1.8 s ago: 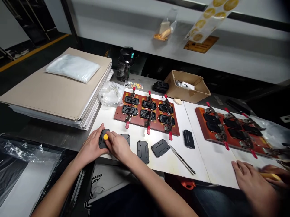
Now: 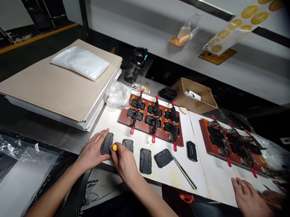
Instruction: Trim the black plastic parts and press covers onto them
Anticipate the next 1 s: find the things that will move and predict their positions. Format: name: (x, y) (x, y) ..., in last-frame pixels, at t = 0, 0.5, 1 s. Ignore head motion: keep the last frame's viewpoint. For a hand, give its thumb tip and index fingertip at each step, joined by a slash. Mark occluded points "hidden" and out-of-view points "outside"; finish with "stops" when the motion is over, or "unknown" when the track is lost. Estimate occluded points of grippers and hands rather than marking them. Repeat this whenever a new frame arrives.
small yellow tool: (115, 147) (111, 139) (114, 114)
right hand: (113, 145)/(113, 145) (113, 145)/(111, 141) (119, 113)/(116, 112)

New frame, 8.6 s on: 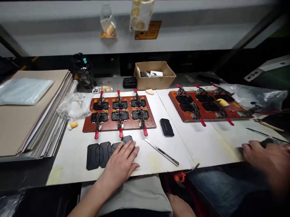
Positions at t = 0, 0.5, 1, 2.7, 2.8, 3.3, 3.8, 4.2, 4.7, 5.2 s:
black plastic cover: (93, 156) (93, 156) (93, 156) (93, 156) (93, 156) (93, 156) (93, 156) (88, 158) (79, 157) (75, 169)
black plastic cover: (116, 148) (111, 152) (109, 155) stops
black plastic cover: (127, 142) (122, 151) stops
small clear plastic bag: hidden hidden hidden (77, 107) (75, 110) (68, 132) (56, 159) (62, 160) (57, 158) (57, 176)
left hand: (134, 165)/(137, 150) (109, 160)/(111, 154) (68, 136)/(70, 129) (70, 113)/(67, 114) (64, 116)/(58, 112) (70, 132)/(79, 128) (51, 172)/(58, 165) (58, 161)/(65, 162) (58, 166)/(64, 160) (52, 182)/(56, 190)
right hand: (168, 206)/(165, 205) (79, 123)/(82, 126) (69, 109)/(74, 109) (79, 102)/(79, 100) (77, 103)/(78, 103) (60, 129)/(75, 128) (66, 160)/(70, 149) (77, 160)/(81, 158) (70, 166)/(76, 172) (55, 188)/(56, 172)

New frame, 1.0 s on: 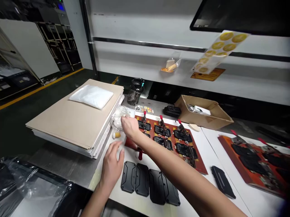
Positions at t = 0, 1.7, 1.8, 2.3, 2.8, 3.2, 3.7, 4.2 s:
black plastic cover: (129, 177) (129, 177) (129, 177) (129, 177) (129, 177) (128, 179) (122, 173) (123, 188)
small clear plastic bag: hidden (132, 122) (132, 125) (134, 148) (110, 168) (108, 169) (114, 168) (123, 192)
left hand: (123, 149)/(124, 142) (123, 125)/(119, 124) (124, 128)/(119, 122) (138, 149)/(139, 146) (106, 181)/(109, 174) (107, 170)/(109, 172) (116, 179)/(119, 174) (125, 200)/(125, 210)
right hand: (122, 121)/(124, 122) (137, 119)/(135, 116) (137, 120)/(135, 119) (134, 144)/(139, 146) (120, 174)/(122, 163) (129, 179)/(133, 178) (126, 184)/(131, 195) (123, 208)/(117, 185)

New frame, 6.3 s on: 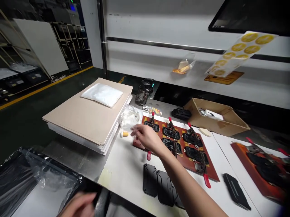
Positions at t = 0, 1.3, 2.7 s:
black plastic cover: (150, 180) (150, 180) (144, 162)
small clear plastic bag: hidden (143, 173) (120, 162)
right hand: (135, 130)/(132, 133) (154, 169)/(155, 173) (149, 168)/(151, 177)

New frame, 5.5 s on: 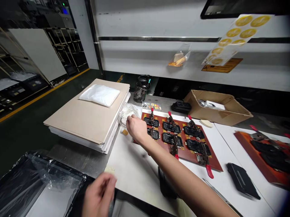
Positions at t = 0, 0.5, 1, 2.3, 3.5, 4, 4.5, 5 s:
black plastic cover: (166, 185) (166, 185) (166, 185) (141, 170) hidden hidden (50, 195) (50, 195)
small clear plastic bag: hidden (131, 129) (128, 145) (124, 159) hidden hidden (50, 195) (50, 195)
left hand: (113, 178)/(114, 184) (127, 136)/(126, 130) (137, 147)/(136, 148) (150, 189)/(151, 187) unknown
right hand: (128, 120)/(129, 123) (146, 130)/(143, 131) (148, 151)/(148, 150) (162, 188)/(172, 200) (136, 196)/(137, 206) (119, 129)/(125, 123) (126, 121)/(129, 124) (134, 122)/(137, 123)

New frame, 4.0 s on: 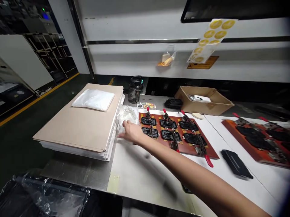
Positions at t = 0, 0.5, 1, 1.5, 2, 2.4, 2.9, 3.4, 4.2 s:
black plastic cover: (187, 188) (187, 188) (187, 188) (187, 188) (187, 188) (187, 188) (188, 179) (175, 173) (151, 192)
small clear plastic bag: hidden hidden (129, 120) (132, 123) (153, 152) (149, 164) (128, 181) (138, 183) (155, 194)
right hand: (119, 133)/(124, 126) (124, 124)/(128, 127) (133, 124)/(135, 124) (138, 128)/(137, 130) (171, 148)/(168, 150) (155, 163)/(156, 166) (190, 187)/(181, 170) (192, 178)/(186, 182) (153, 213)/(143, 184)

